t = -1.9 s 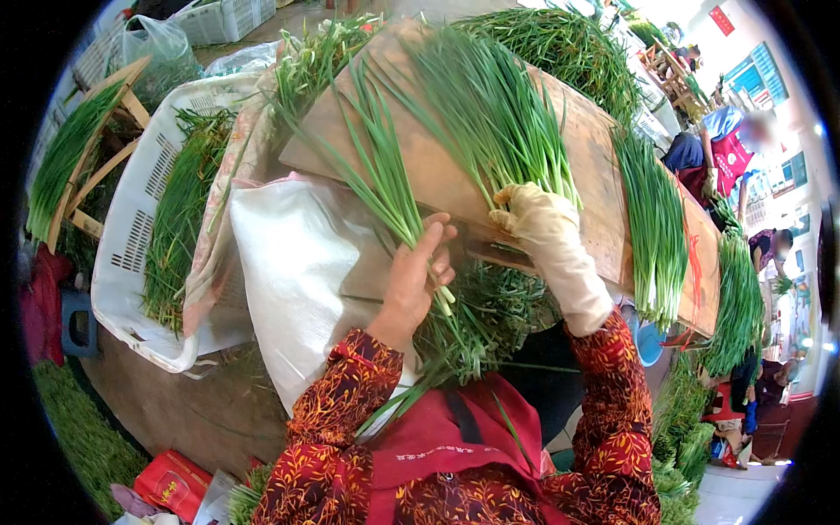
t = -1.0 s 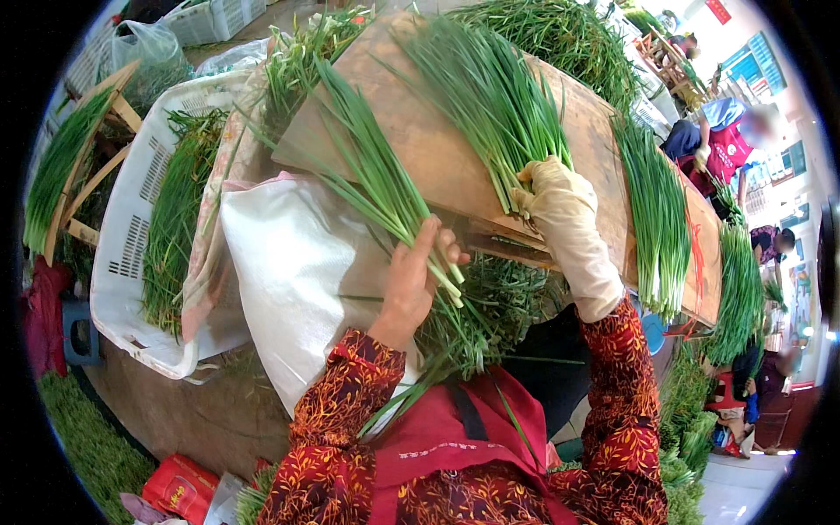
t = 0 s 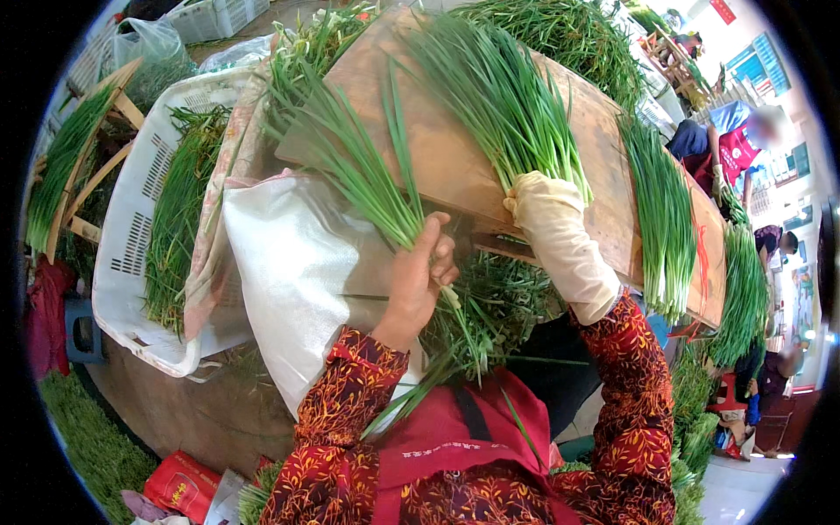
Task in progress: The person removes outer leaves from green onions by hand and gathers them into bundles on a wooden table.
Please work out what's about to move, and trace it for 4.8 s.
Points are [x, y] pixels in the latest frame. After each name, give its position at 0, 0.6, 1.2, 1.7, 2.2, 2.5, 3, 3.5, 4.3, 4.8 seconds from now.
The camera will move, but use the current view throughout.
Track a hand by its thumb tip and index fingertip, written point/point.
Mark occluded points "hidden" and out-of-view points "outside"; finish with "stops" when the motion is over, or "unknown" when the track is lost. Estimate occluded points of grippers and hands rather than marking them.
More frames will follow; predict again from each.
bunch of green onions: [378, 194] [399, 208] [391, 205] [389, 202] [363, 194] [372, 208] [378, 209] [381, 208] [354, 180] [423, 164]
left hand: [434, 218]/[446, 222] [461, 234]/[466, 229] [436, 227]/[445, 227] [443, 230]/[456, 227] [425, 221]/[433, 216] [446, 230]/[444, 220] [454, 236]/[450, 222] [459, 245]/[453, 231] [447, 202]/[458, 195] [477, 201]/[485, 208]
right hand: [505, 203]/[520, 200] [480, 269]/[480, 271] [513, 183]/[523, 166] [519, 202]/[516, 195] [506, 220]/[505, 214] [496, 196]/[503, 187] [466, 201]/[468, 186] [470, 111]/[468, 111] [565, 184]/[572, 177] [538, 227]/[546, 221]

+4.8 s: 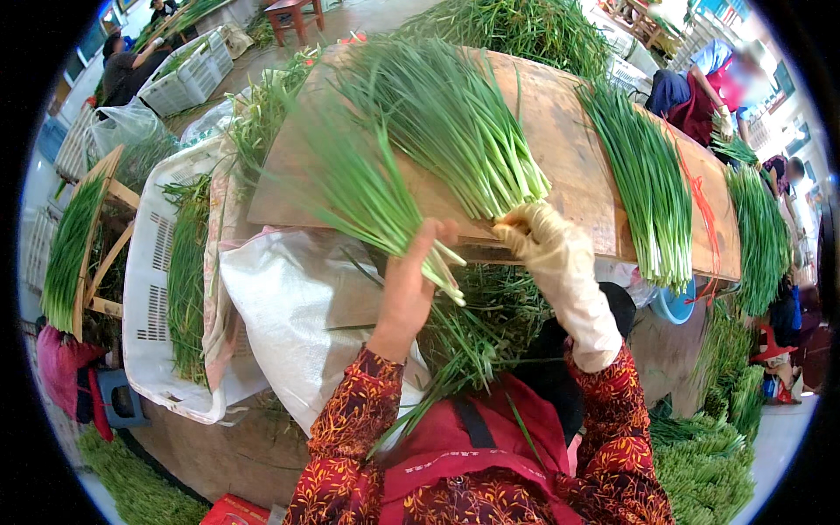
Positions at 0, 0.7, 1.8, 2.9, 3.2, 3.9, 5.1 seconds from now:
bunch of green onions: [370, 203] [388, 201] [373, 200] [347, 212] [354, 212] [392, 215] [388, 235]
left hand: [428, 225]/[442, 228] [447, 231]/[449, 222] [427, 225]/[432, 218] [410, 226]/[416, 219] [416, 227]/[419, 220] [451, 247]/[453, 240] [449, 278]/[460, 273]
right hand: [502, 233]/[512, 225] [495, 232]/[512, 229] [469, 268]/[474, 260] [480, 208]/[494, 191] [503, 197]/[500, 205] [473, 224]/[471, 229] [506, 359]/[497, 349]

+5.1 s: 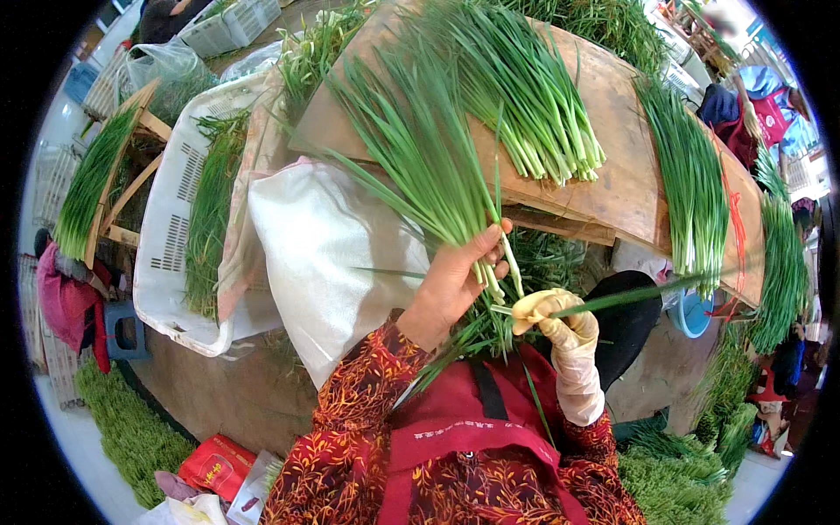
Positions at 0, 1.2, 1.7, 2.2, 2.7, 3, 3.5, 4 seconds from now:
bunch of green onions: [440, 177] [431, 187] [266, 169] [421, 145] [448, 171] [432, 169] [420, 180] [310, 173]
left hand: [496, 230]/[506, 228] [482, 252]/[485, 245] [369, 165]/[379, 142] [505, 191]/[514, 184] [513, 222]/[516, 220] [497, 221]/[503, 215] [480, 214]/[492, 212] [393, 163]/[407, 145]
right hand: [543, 321]/[535, 310] [495, 238]/[491, 228] [517, 312]/[528, 283] [593, 150]/[596, 158] [523, 208]/[536, 197] [520, 203]/[519, 195] [541, 218]/[534, 208] [567, 209]/[571, 195]

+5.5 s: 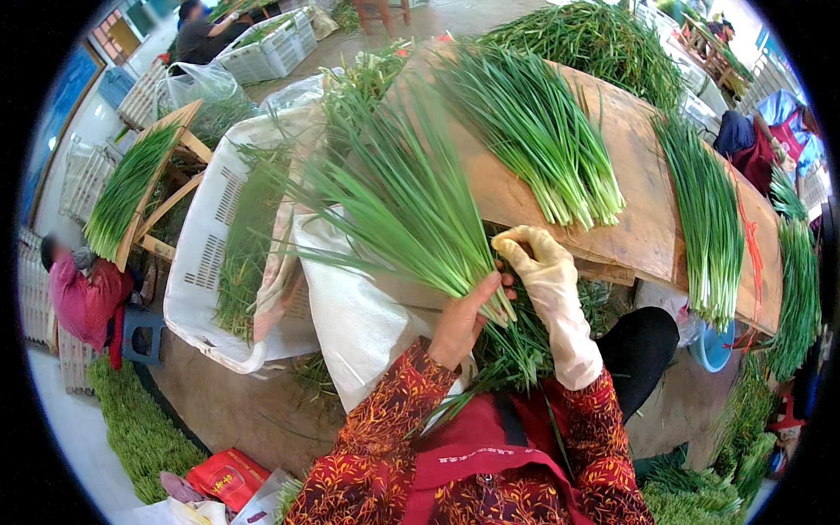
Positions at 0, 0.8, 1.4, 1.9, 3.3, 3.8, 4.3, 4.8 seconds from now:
bunch of green onions: [420, 223] [416, 246] [446, 227] [453, 243] [451, 246] [454, 247] [443, 248] [464, 247]
left hand: [493, 273]/[503, 267] [494, 289]/[501, 282] [518, 265]/[517, 246] [526, 281]/[536, 263] [519, 289]/[523, 280] [517, 297]/[521, 287] [521, 298]/[526, 285] [535, 299]/[536, 261]
right hand: [506, 244]/[504, 242] [551, 315]/[541, 304] [568, 276]/[552, 253] [583, 268]/[551, 250] [558, 306]/[562, 302] [560, 288]/[555, 307] [532, 324]/[540, 332] [595, 284]/[556, 263]

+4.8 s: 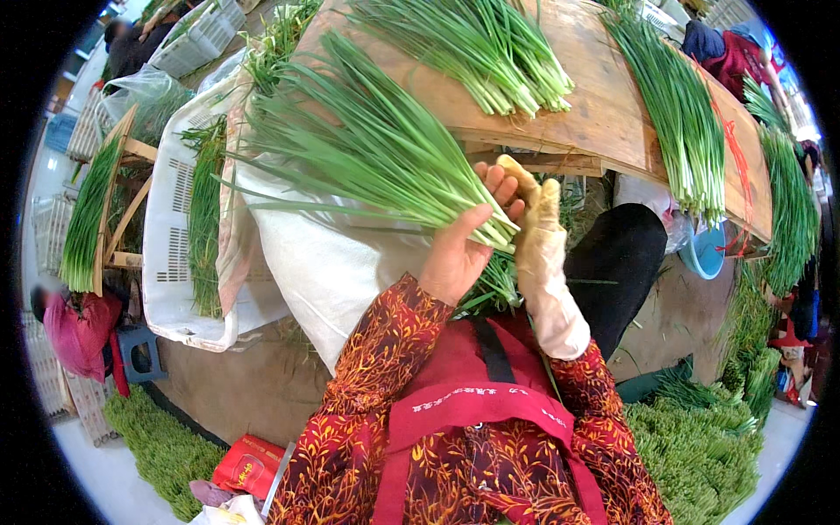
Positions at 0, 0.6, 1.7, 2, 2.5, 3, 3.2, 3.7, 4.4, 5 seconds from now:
bunch of green onions: [400, 164] [392, 169] [715, 113] [726, 116] [686, 132] [693, 142] hidden hidden hidden hidden
left hand: [489, 206]/[485, 166] [498, 208]/[508, 182] [699, 71]/[721, 95] [735, 87]/[743, 104] [694, 73]/[675, 67] [709, 171]/[714, 170] [702, 170]/[708, 169] [709, 164]/[723, 161] [710, 165]/[724, 164] [712, 160]/[726, 154]
right hand: [557, 182]/[509, 166] [560, 199]/[549, 170] [707, 215]/[684, 230] [723, 188]/[703, 204] [691, 186]/[675, 209] [692, 187]/[667, 213] [688, 251]/[670, 273] [695, 209]/[705, 201] [684, 196]/[694, 195] [701, 214]/[702, 219]

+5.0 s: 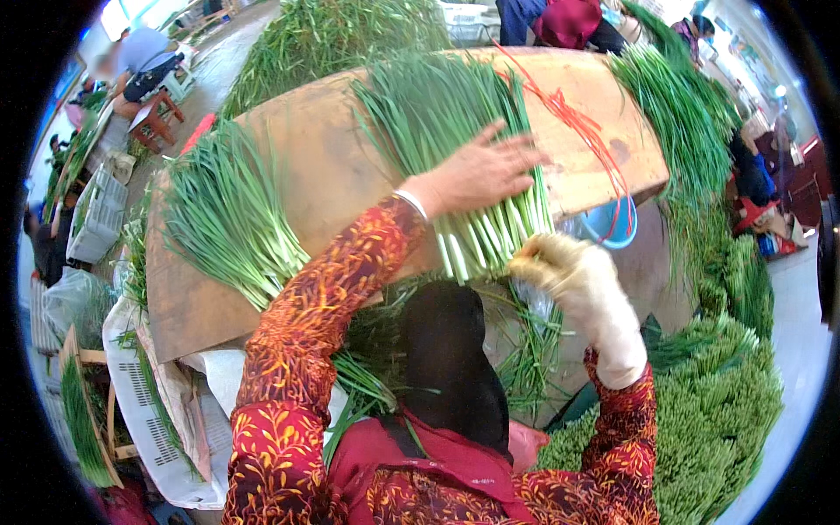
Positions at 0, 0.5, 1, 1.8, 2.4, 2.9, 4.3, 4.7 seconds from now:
small bunch of green onions: hidden hidden hidden hidden hidden [216, 273] [231, 329] [234, 333]
left hand: [528, 175]/[547, 150] [431, 186]/[393, 168] [486, 173]/[437, 151] [321, 345]/[330, 327] [267, 335]/[273, 314] [267, 347]/[275, 326] [268, 339]/[277, 324] [268, 354]/[278, 349]
right hand: [526, 260]/[536, 257] [540, 172]/[542, 161] [514, 180]/[516, 158] [286, 308]/[286, 290] [284, 282]/[296, 265] [277, 303]/[289, 292] [288, 350]/[298, 338] [263, 332]/[269, 323]

